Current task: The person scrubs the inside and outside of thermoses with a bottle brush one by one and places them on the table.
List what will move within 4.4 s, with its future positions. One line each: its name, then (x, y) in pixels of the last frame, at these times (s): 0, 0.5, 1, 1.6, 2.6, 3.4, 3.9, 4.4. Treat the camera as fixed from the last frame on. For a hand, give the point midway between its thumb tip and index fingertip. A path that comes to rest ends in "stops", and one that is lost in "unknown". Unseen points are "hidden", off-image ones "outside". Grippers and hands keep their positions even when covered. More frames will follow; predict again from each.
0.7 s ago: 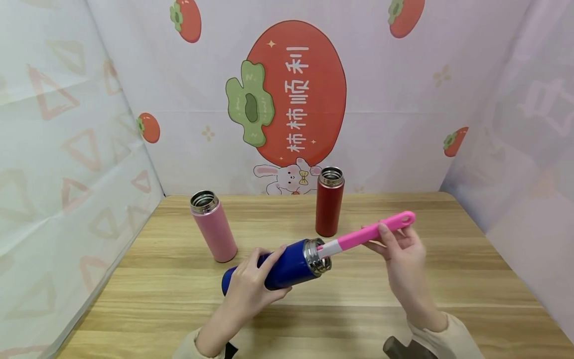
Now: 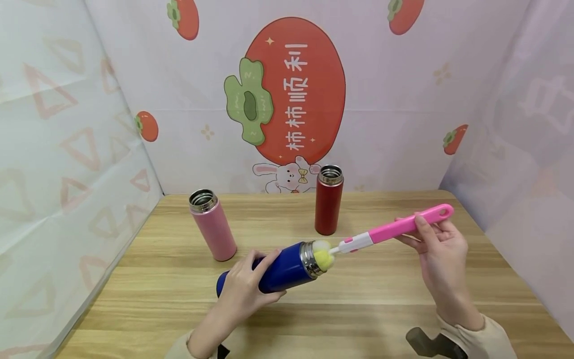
blue thermos: (273, 271) (274, 270) (286, 267) (285, 263) (276, 266) (272, 269) (274, 270) (280, 272)
pink-handled sponge bottle brush: (364, 239) (365, 237) (329, 248) (326, 247) (357, 240) (361, 238) (354, 239) hidden
left hand: (284, 274) (286, 272) (296, 268) (296, 266) (286, 269) (285, 270) (287, 271) (291, 273)
right hand: (419, 217) (419, 216) (378, 229) (367, 236) (412, 220) (414, 218) (403, 219) unknown

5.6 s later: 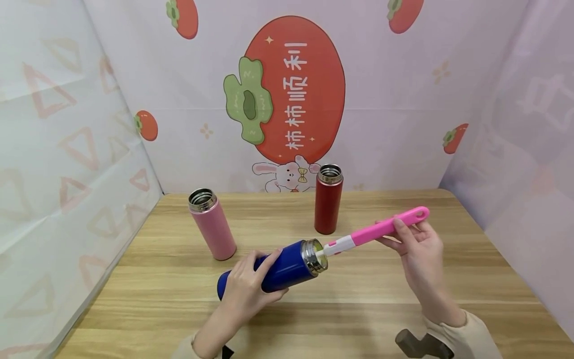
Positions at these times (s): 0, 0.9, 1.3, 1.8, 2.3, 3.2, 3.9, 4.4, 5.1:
blue thermos: (274, 270) (268, 275) (266, 276) (265, 276) (263, 276) (258, 276) (263, 278) stops
pink-handled sponge bottle brush: (346, 241) (363, 240) (370, 239) (375, 239) (381, 240) (408, 234) (387, 231) (382, 223) (380, 232)
left hand: (285, 272) (279, 276) (276, 277) (276, 277) (273, 278) (265, 278) (272, 280) (277, 283) (275, 277)
right hand: (397, 222) (417, 220) (425, 219) (431, 220) (439, 222) (470, 218) (446, 213) (443, 210) (437, 216)

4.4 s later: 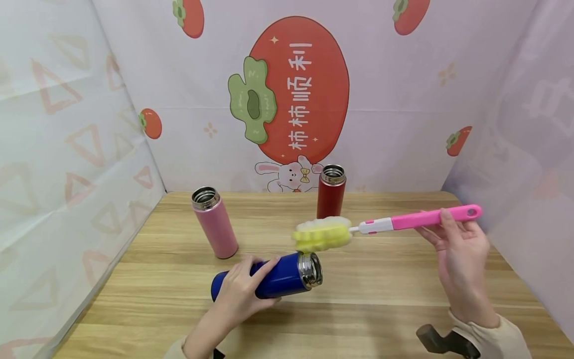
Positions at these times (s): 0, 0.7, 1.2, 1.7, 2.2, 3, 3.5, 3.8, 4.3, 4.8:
blue thermos: (269, 278) (266, 275) (263, 270) (263, 269) (265, 272) (266, 272) (273, 276) (278, 272) (287, 271) (289, 266)
pink-handled sponge bottle brush: (385, 224) (383, 233) (384, 248) (387, 245) (392, 238) (399, 235) (397, 232) (391, 220) (372, 196) (363, 202)
left hand: (279, 282) (277, 276) (273, 271) (271, 271) (273, 273) (267, 257) (264, 247) (269, 242) (276, 238) (275, 233)
right hand: (446, 212) (440, 217) (438, 222) (440, 222) (448, 219) (456, 219) (452, 213) (443, 199) (423, 178) (410, 184)

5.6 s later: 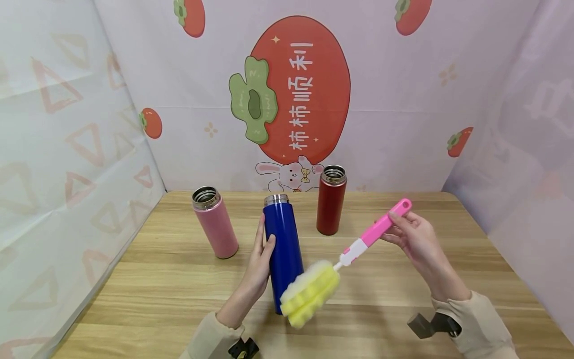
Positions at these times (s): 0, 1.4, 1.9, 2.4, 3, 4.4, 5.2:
blue thermos: (284, 255) (289, 275) (285, 274) (291, 271) (293, 270) (288, 264) (291, 276)
pink-handled sponge bottle brush: (354, 251) (367, 198) (375, 190) (377, 187) (368, 193) (352, 241) (362, 198)
left hand: (267, 225) (277, 239) (280, 247) (279, 246) (278, 245) (273, 241) (277, 249)
right hand: (391, 215) (414, 177) (427, 170) (427, 159) (412, 166) (387, 200) (406, 170)

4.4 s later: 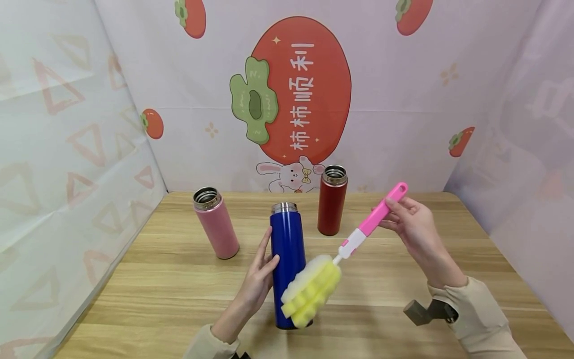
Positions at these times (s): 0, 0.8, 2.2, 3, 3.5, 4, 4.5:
blue thermos: (289, 264) (292, 277) (290, 278) (289, 271) (288, 267) (289, 268) (290, 272)
pink-handled sponge bottle brush: (353, 241) (363, 199) (371, 190) (362, 214) (357, 240) (354, 252) (360, 226)
right hand: (388, 200) (407, 171) (421, 169) (404, 185) (392, 201) (386, 207) (399, 193)

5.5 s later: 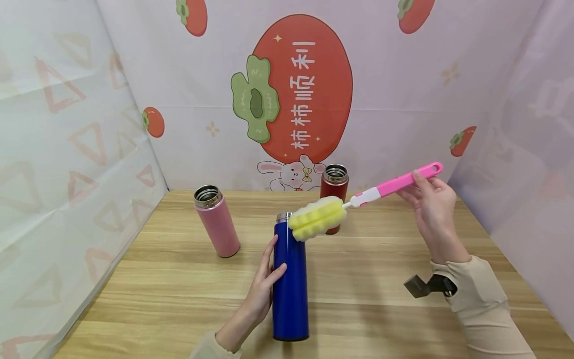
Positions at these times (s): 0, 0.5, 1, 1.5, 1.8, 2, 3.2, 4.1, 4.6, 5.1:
blue thermos: (290, 278) (287, 278) (293, 274) (293, 269) (292, 266) (291, 264) (290, 266) (289, 265) (283, 252) (272, 234)
pink-handled sponge bottle brush: (370, 195) (373, 191) (377, 190) (372, 202) (369, 213) (366, 223) (363, 221) (375, 198) (385, 206) (387, 227)
left hand: (281, 250) (280, 252) (281, 252) (278, 247) (277, 244) (275, 242) (276, 244) (275, 244) (269, 235) (255, 219)
right hand: (416, 173) (423, 171) (426, 169) (417, 176) (411, 184) (406, 190) (403, 191) (426, 180) (439, 190) (437, 209)

